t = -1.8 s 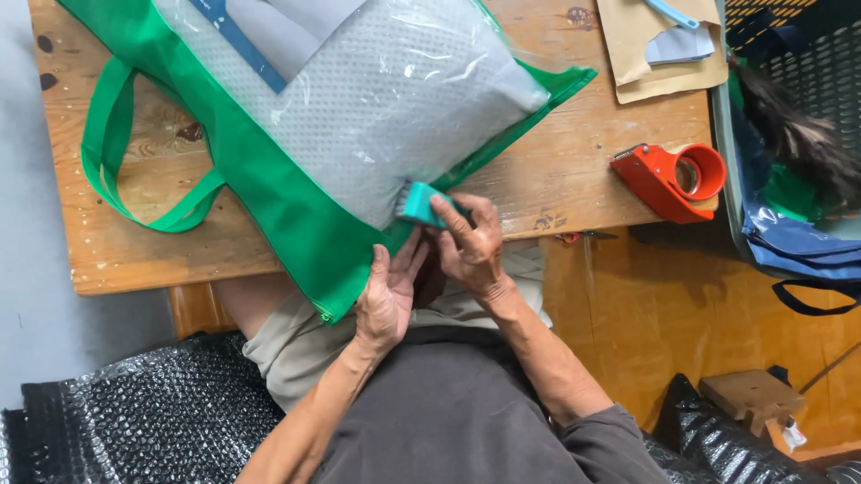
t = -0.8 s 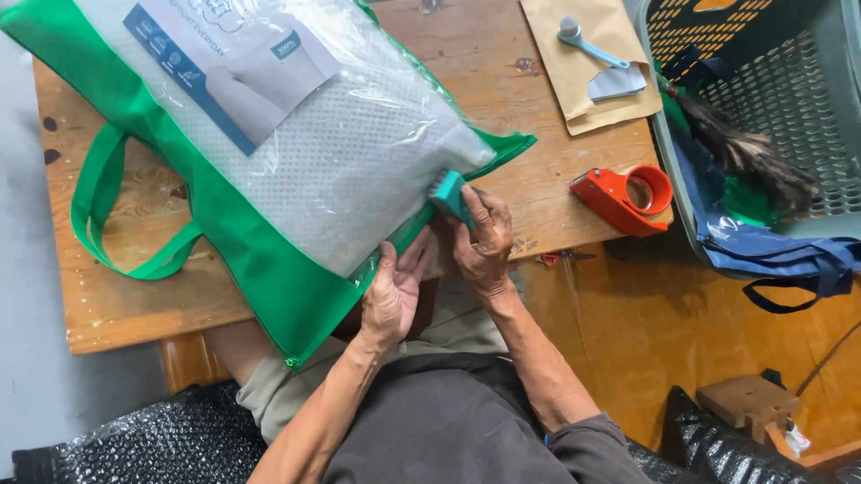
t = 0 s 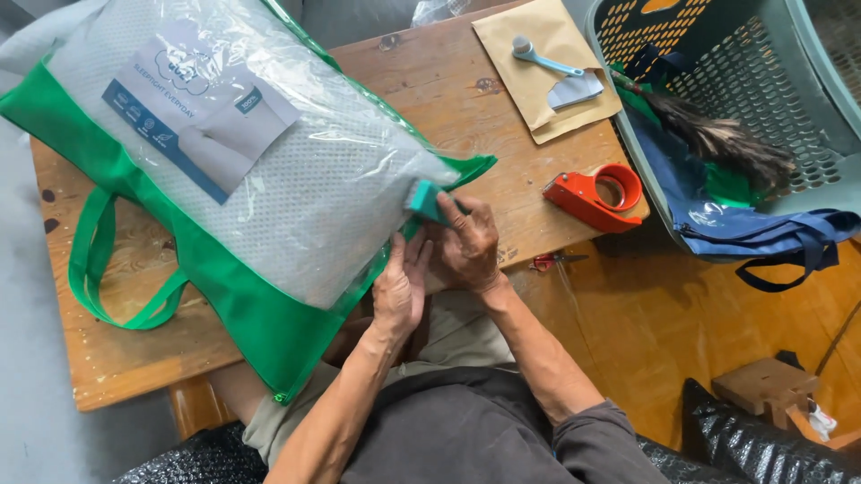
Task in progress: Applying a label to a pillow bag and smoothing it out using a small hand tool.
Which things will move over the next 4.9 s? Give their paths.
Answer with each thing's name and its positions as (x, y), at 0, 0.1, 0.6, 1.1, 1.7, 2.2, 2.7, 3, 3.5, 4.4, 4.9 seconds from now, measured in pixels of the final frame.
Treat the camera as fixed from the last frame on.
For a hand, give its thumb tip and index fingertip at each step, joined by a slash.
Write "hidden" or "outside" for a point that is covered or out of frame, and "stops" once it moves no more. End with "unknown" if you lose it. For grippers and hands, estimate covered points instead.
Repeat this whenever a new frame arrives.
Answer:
pillow in green and clear bag: (226, 164) (222, 159) (222, 161) (226, 173) (229, 168) (229, 161) (221, 160) (213, 152) (242, 108) (254, 125) (242, 133)
teal scrub brush: (429, 202) (458, 177) (501, 155) (490, 208) (513, 190) (498, 191) (556, 177) (494, 177) (423, 218) (332, 293) (347, 258)
left hand: (399, 232)/(415, 216) (396, 239)/(414, 223) (381, 258)/(392, 244) (409, 244)/(432, 231) (419, 236)/(437, 220) (437, 240)/(451, 227) (59, 407)/(74, 401) (147, 309)/(144, 286) (253, 193)/(193, 192) (316, 297)/(323, 303) (326, 300)/(329, 284)
right hand: (443, 221)/(439, 196) (455, 198)/(471, 169) (486, 180)/(514, 149) (477, 232)/(515, 202) (502, 209)/(524, 181) (494, 212)/(506, 184) (540, 197)/(583, 175) (487, 202)/(517, 167) (423, 244)/(445, 203) (360, 295)/(341, 284) (363, 279)/(356, 253)

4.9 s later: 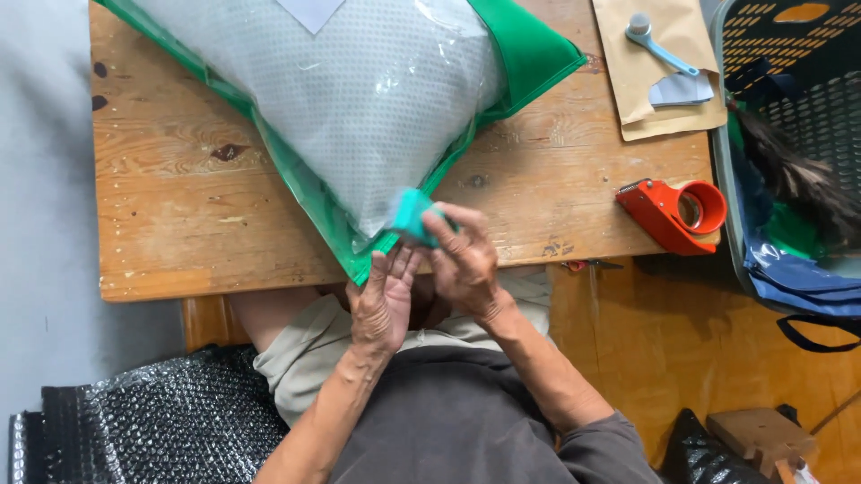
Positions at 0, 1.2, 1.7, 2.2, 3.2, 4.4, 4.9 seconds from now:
pillow in green and clear bag: (336, 54) (310, 46) (303, 56) (296, 64) (291, 62) stops
teal scrub brush: (416, 218) (413, 196) (453, 168) (448, 172) (454, 178) (512, 158) (544, 158)
left hand: (379, 255)/(384, 238) (383, 218)/(392, 196) (374, 229)/(391, 209) (398, 202)/(407, 182) (426, 194)/(427, 185) (442, 186)/(455, 170) (444, 188)/(470, 177)
right hand: (424, 243)/(429, 215) (433, 216)/(420, 193) (459, 195)/(459, 166) (455, 197)/(451, 172) (458, 211)/(465, 181) (507, 185)/(516, 158) (531, 186)/(555, 157)

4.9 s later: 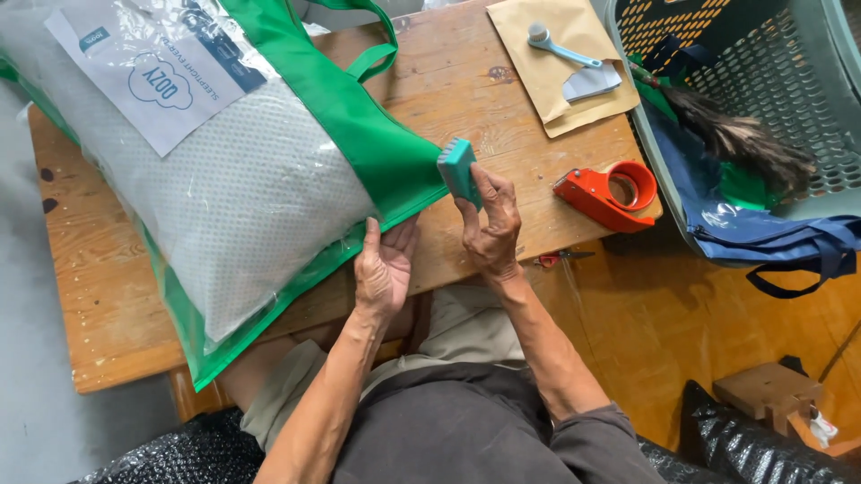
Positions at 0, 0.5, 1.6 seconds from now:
pillow in green and clear bag: (199, 141) (200, 141) (227, 178)
left hand: (377, 218)/(400, 202) (405, 194)/(430, 180) (274, 356)/(290, 346)

